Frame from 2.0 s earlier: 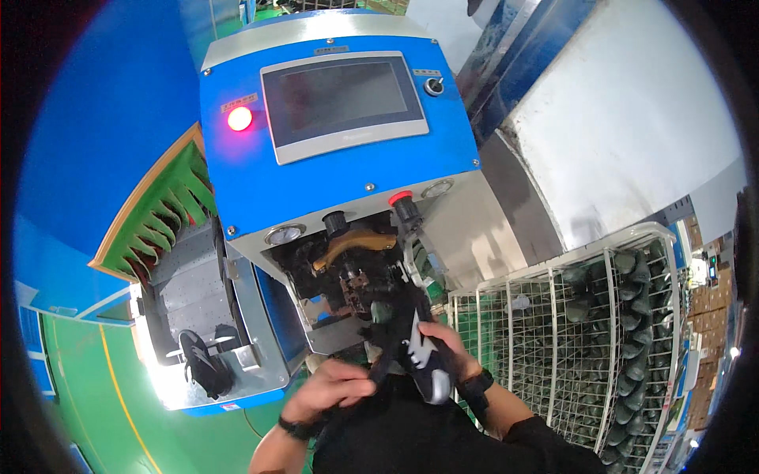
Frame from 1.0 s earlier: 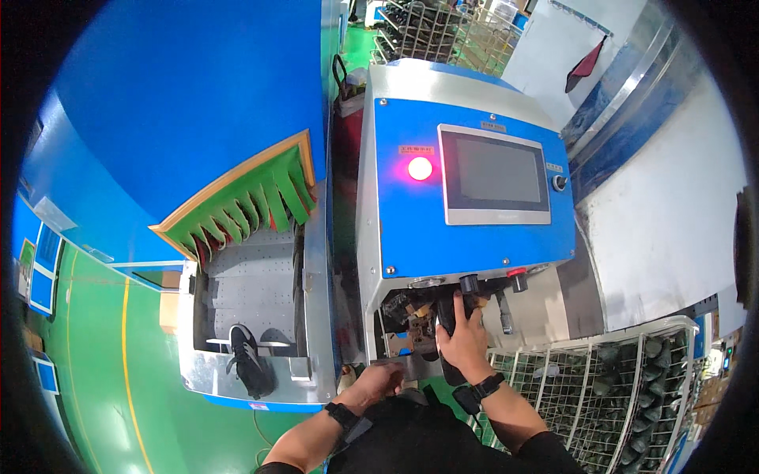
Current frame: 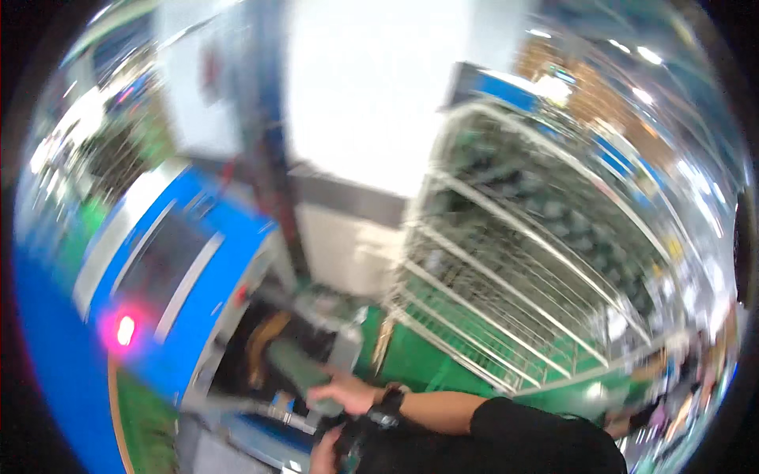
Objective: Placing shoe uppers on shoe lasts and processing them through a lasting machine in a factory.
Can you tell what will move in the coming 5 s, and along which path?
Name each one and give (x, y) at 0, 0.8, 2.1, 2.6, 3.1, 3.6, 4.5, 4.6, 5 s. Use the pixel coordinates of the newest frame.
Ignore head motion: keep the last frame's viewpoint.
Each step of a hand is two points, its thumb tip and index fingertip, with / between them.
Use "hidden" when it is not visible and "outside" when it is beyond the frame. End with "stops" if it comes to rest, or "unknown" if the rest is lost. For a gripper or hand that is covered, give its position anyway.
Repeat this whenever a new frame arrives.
black sneaker with white logo: (347, 443) hidden outside outside hidden hidden hidden hidden hidden
black sneaker with white logo: hidden hidden hidden (182, 448) (182, 448) (168, 431) (233, 460) (258, 443) (328, 381)
gray-green shoe last: (301, 373) (636, 281) hidden hidden hidden hidden hidden hidden hidden
left hand: (336, 428)/(343, 418) (436, 331)/(432, 332) outside outside outside (194, 428)/(183, 434) (264, 449)/(272, 449) (290, 439)/(295, 443) (307, 416)/(322, 418)
right hand: (312, 394)/(305, 376) (642, 295)/(637, 287) (299, 374)/(288, 369) (285, 419)/(276, 415) (188, 384)/(152, 360) (215, 400)/(192, 364) (261, 456)/(227, 390) (288, 439)/(243, 383) (349, 354)/(329, 340)

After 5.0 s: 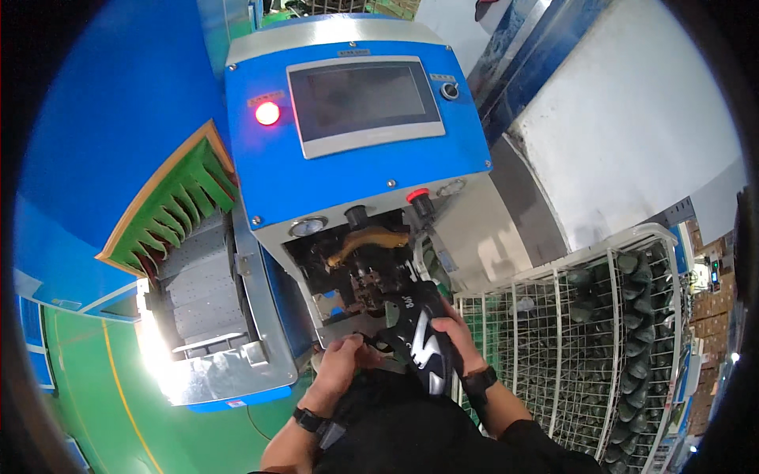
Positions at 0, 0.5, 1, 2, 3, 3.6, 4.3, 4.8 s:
black sneaker with white logo: (421, 338) (387, 293) (380, 274) hidden hidden (254, 355) (215, 364) (215, 364)
gray-green shoe last: (393, 313) hidden hidden (377, 299) outside hidden hidden hidden
left hand: (348, 332)/(359, 347) (319, 345)/(328, 352) (305, 339)/(311, 339) (339, 350)/(347, 363) (503, 347)/(500, 342) (249, 384)/(243, 379) (200, 260)/(197, 254) (183, 229)/(177, 227)
right hand: (436, 323)/(427, 294) (375, 293)/(378, 246) (367, 289)/(383, 248) (384, 316)/(390, 297) outside (539, 327)/(536, 313) (301, 255)/(305, 209) (308, 275)/(308, 227)

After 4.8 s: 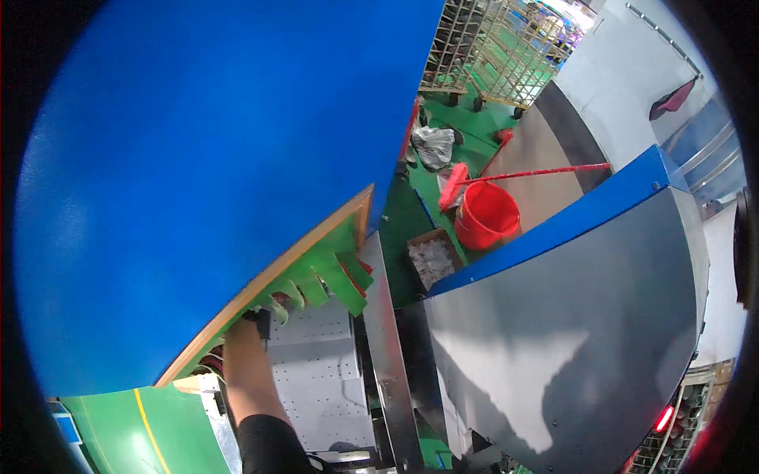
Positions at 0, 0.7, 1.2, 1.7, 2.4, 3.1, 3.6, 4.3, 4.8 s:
black sneaker with white logo: hidden (351, 406) outside (575, 471) (575, 442) (547, 426) (566, 453) hidden hidden
gray-green shoe last: hidden hidden outside (568, 462) hidden hidden (564, 424) (583, 461) hidden
left hand: (259, 290)/(248, 282) (354, 431)/(354, 411) outside outside outside (493, 451)/(496, 458) (532, 460)/(530, 468) outside outside
right hand: outside/(600, 463) outside/(597, 461) outside/(532, 465) (582, 459)/(571, 442) (570, 447)/(592, 409) (541, 426)/(567, 391) (550, 468)/(577, 451) outside/(584, 450) unknown

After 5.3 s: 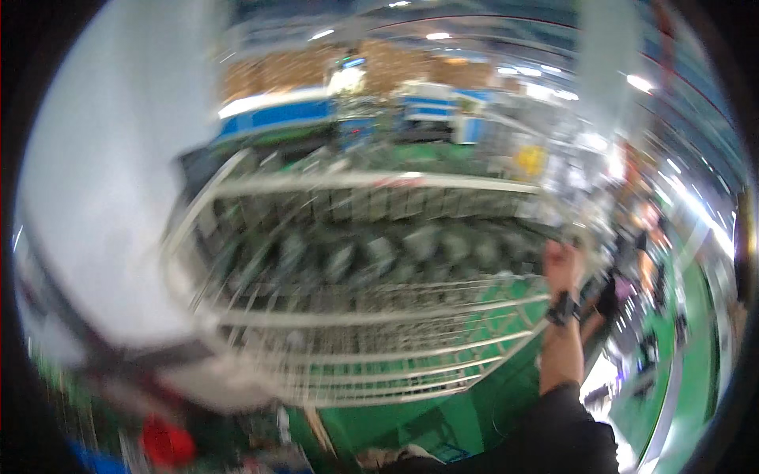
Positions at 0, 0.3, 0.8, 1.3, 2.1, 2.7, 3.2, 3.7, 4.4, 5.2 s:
right hand: (566, 247)/(564, 246) (423, 304)/(414, 290) outside outside unknown

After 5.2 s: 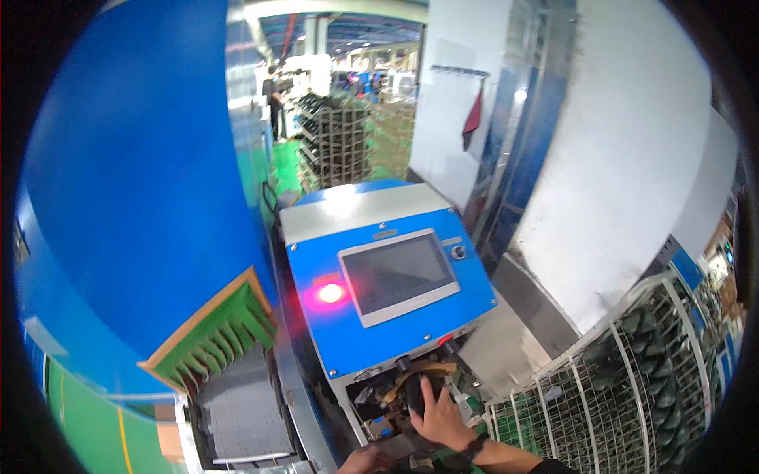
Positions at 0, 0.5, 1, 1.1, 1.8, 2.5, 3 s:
black sneaker with white logo: (425, 401) (447, 472) hidden hidden hidden hidden hidden
gray-green shoe last: hidden (425, 416) (477, 399) (587, 360) (652, 312) stops
left hand: (381, 443)/(391, 448) (420, 453)/(432, 463) (386, 445)/(388, 450) (391, 442)/(391, 448) (415, 451)/(406, 454) (413, 457)/(403, 457) (413, 450)/(407, 455)
right hand: (416, 415)/(427, 381) (448, 471)/(455, 438) (476, 429)/(485, 401) (569, 393)/(587, 371) (656, 310)/(658, 307) (632, 321)/(632, 322) (625, 322)/(625, 318)

